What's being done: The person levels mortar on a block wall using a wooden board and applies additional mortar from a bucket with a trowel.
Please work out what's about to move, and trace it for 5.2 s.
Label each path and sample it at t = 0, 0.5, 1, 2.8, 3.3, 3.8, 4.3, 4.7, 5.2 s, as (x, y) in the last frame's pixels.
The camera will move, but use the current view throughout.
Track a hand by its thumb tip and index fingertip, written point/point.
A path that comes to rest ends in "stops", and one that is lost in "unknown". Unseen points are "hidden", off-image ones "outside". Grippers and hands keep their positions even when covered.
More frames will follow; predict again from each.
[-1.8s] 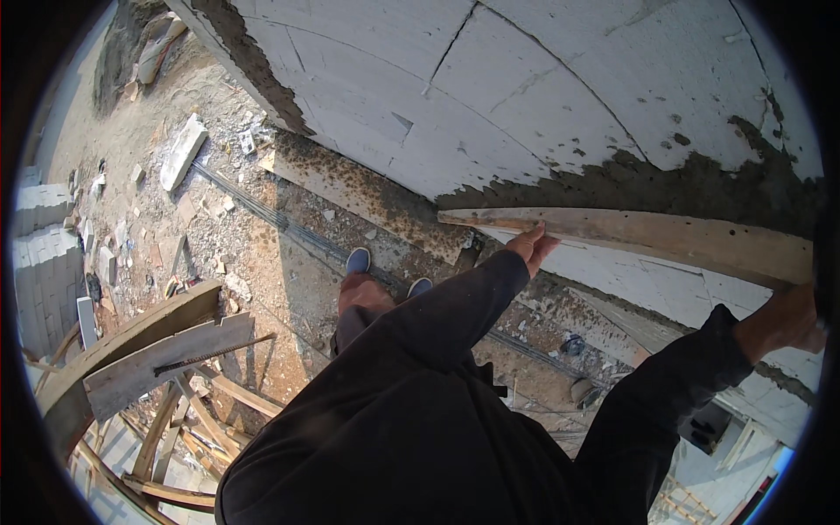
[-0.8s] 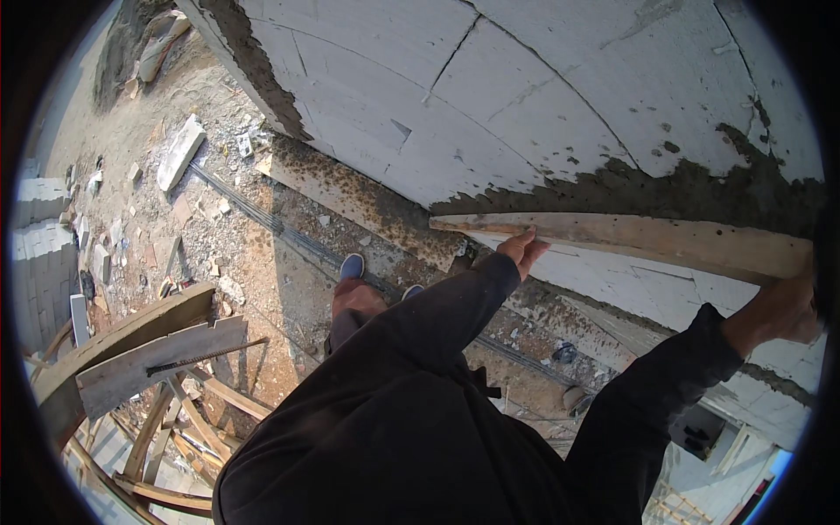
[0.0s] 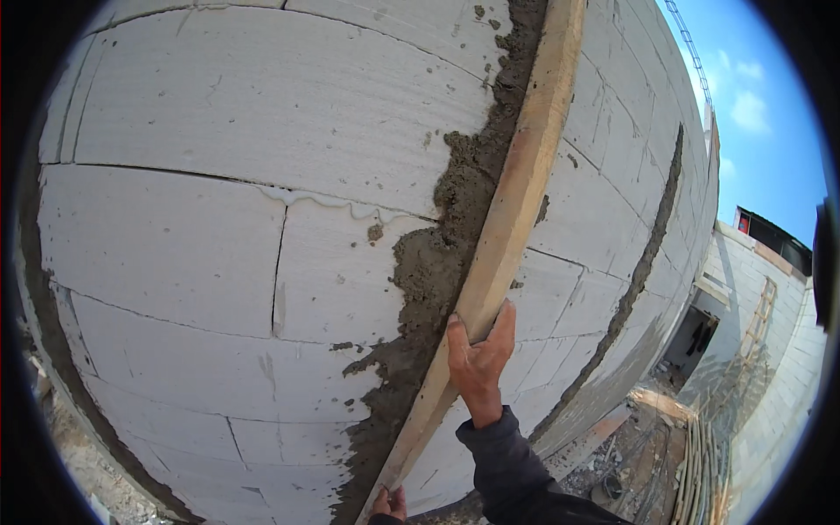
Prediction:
long wooden board: (493, 269) (480, 286) (516, 257) (455, 381) (438, 390) (458, 395) (487, 324) (519, 268) (410, 283)
left hand: (381, 488)/(390, 486) (372, 490)/(378, 486) (385, 480)/(392, 478) (389, 482)/(397, 481) (373, 490)/(380, 488) (404, 474)/(413, 473) (379, 494)/(383, 491) (401, 477)/(410, 478) (348, 494)/(355, 492)
right hand: (467, 315)/(493, 297) (446, 319)/(473, 301) (484, 287)/(508, 272) (468, 289)/(494, 282) (448, 316)/(515, 292) (499, 271)/(531, 248) (452, 314)/(484, 293) (498, 275)/(519, 259) (381, 332)/(410, 308)

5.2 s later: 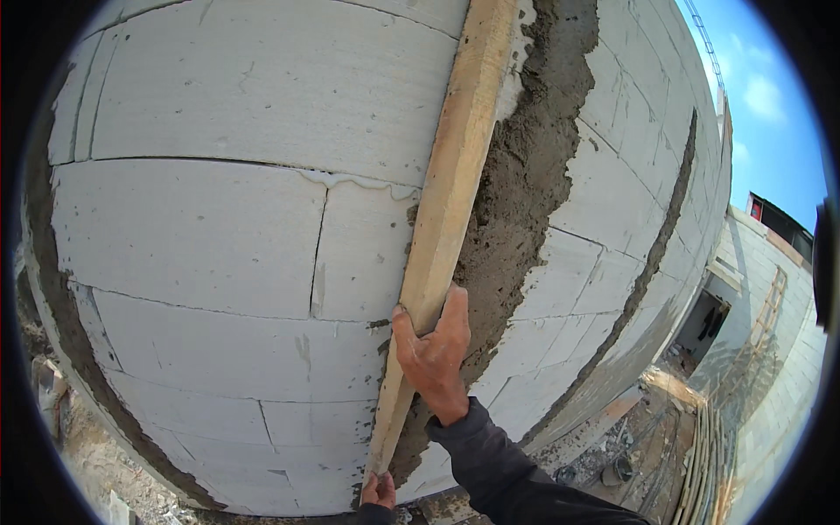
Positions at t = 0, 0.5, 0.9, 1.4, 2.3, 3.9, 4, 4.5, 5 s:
long wooden board: (430, 262) (541, 222) (504, 251) (538, 233) (477, 363) (624, 380) (631, 363) (625, 326) (590, 357)
left hand: (368, 475)/(375, 472) (412, 452)/(420, 450) (396, 464)/(404, 462) (412, 457)/(418, 458) (407, 463)/(413, 462) outside outside outside (462, 516)/(456, 518)
right hand: (412, 312)/(440, 287) (530, 245)/(548, 234) (486, 289)/(511, 275) (517, 262)/(538, 247) (498, 278)/(524, 267) (647, 325)/(655, 316) (648, 326)/(654, 319) (636, 336)/(636, 320) (594, 488)/(596, 484)

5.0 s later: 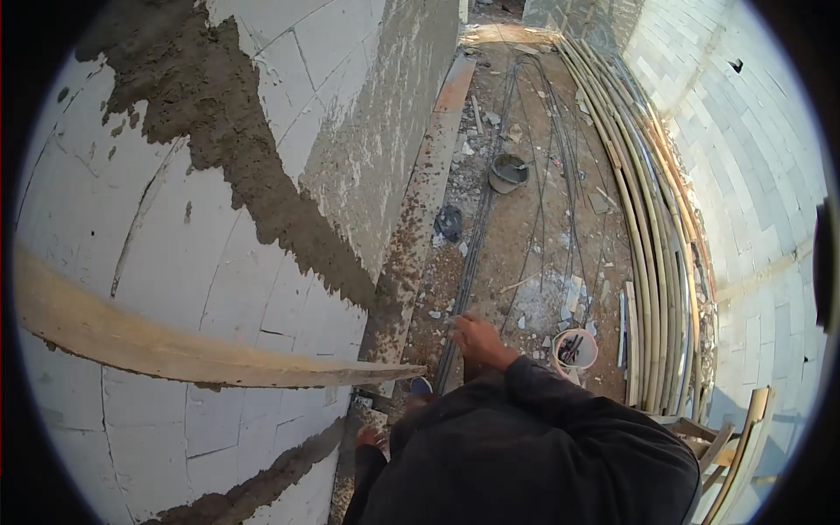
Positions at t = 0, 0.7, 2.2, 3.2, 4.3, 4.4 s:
mortar bucket with blue handle: (508, 173) (508, 173) (508, 179) (495, 185) (491, 445) (478, 444)
metal trowel: (517, 168) (517, 168) hidden (522, 166) (516, 473) (502, 490)
left hand: (370, 426)/(371, 425) (444, 351)/(447, 353) (651, 240)/(651, 246) (567, 245)/(564, 263) (512, 442)/(520, 443) (505, 456)/(516, 456)
right hand: (458, 336)/(459, 322) (571, 259)/(570, 258) (498, 171)/(487, 170) (523, 165)/(515, 163) (506, 485)/(488, 475) (493, 503)/(476, 493)

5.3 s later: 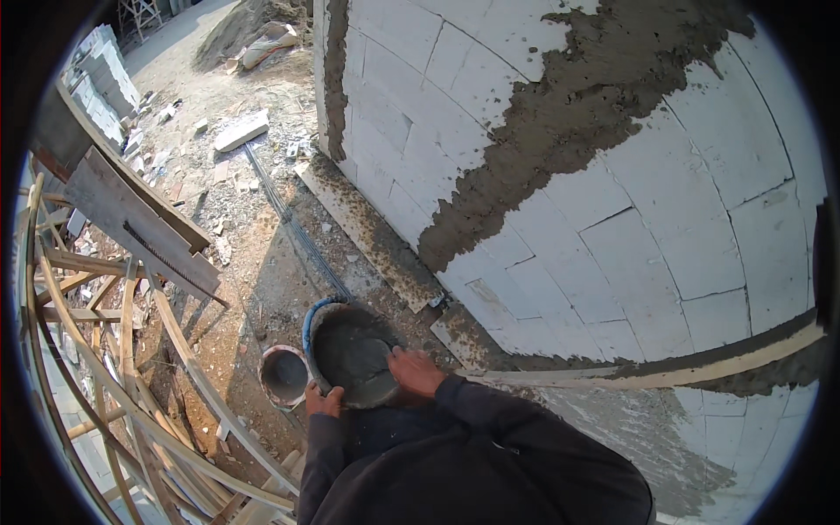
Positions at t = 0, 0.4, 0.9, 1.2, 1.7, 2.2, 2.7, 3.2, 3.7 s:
mortar bucket with blue handle: (354, 354) (375, 350) (381, 351) (380, 349) (381, 352) (387, 352) (389, 353) (381, 350) (370, 356)
metal trowel: (377, 354) (370, 347) (391, 349) (410, 341) (417, 332) (425, 343) (422, 363) (421, 364) (346, 319)
left hand: (338, 391)/(317, 381) (365, 389)/(349, 372) (371, 390)/(356, 370) (372, 388)/(358, 370) (372, 390)/(358, 372) (376, 391)/(360, 372) (378, 391)/(362, 373) (367, 390)/(353, 371) (358, 391)/(344, 374)
right hand: (396, 372)/(394, 362) (394, 356)/(400, 349) (416, 354)/(421, 348) (428, 352)/(436, 347) (436, 353)/(444, 346) (445, 351)/(451, 350) (440, 364)/(447, 362) (452, 376)/(450, 370) (414, 343)/(408, 318)

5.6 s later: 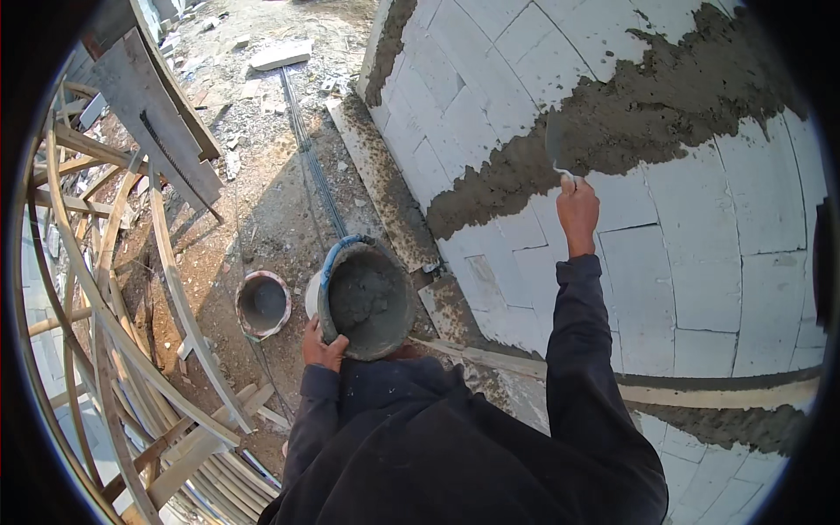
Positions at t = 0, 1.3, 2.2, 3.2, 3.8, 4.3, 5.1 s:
mortar bucket with blue handle: (365, 299) (356, 299) (365, 297) (356, 310) (359, 298) (333, 342) (348, 303)
metal trowel: (556, 151) (433, 207) (392, 306) (472, 192) (386, 302) (354, 239) (352, 320)
left hand: (344, 341)/(331, 318) (340, 341)/(331, 321) (349, 336)/(338, 316) (343, 352)/(331, 333) (342, 342)/(332, 326) (321, 382)/(309, 364) (339, 343)/(328, 328)
right hand: (558, 180)/(560, 187) (470, 221)/(461, 231) (427, 329)/(427, 316) (496, 237)/(502, 225) (414, 326)/(412, 311) (388, 246)/(385, 253) (382, 333)/(384, 325)

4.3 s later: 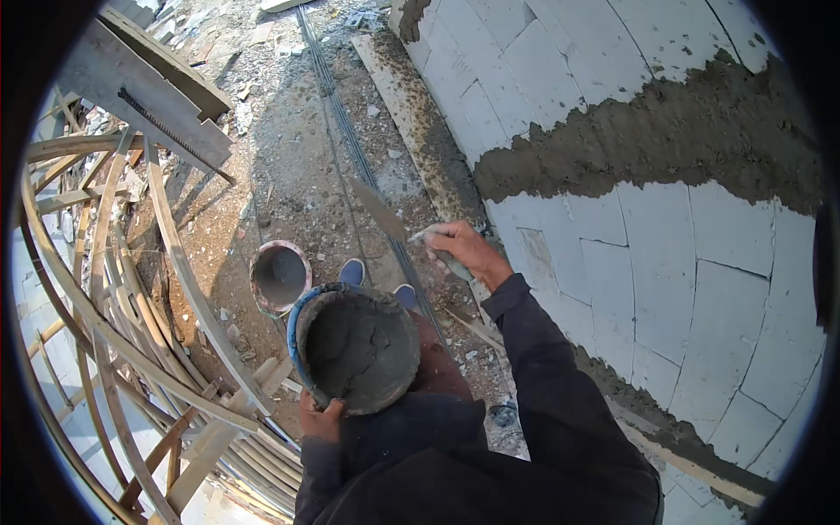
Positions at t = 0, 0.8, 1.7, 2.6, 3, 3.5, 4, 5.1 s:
mortar bucket with blue handle: (356, 349) (377, 310) (340, 362) (383, 306) (353, 316) (358, 292) (358, 275) (343, 321)
metal trowel: (390, 220) (380, 341) (520, 161) (423, 340) (356, 338) (639, 185) (358, 313) (397, 330)
left hand: (338, 399)/(325, 376) (362, 362)/(350, 338) (329, 411)/(322, 401) (358, 362)/(351, 337) (334, 372)/(329, 355) (335, 343)/(321, 324) (337, 326)/(321, 303) (320, 369)/(308, 353)
right hand: (436, 235)/(431, 243) (417, 363)/(421, 350) (524, 196)/(534, 195) (468, 370)/(474, 350) (426, 358)/(420, 355) (631, 289)/(656, 266) (375, 334)/(381, 331) (456, 373)/(455, 345)

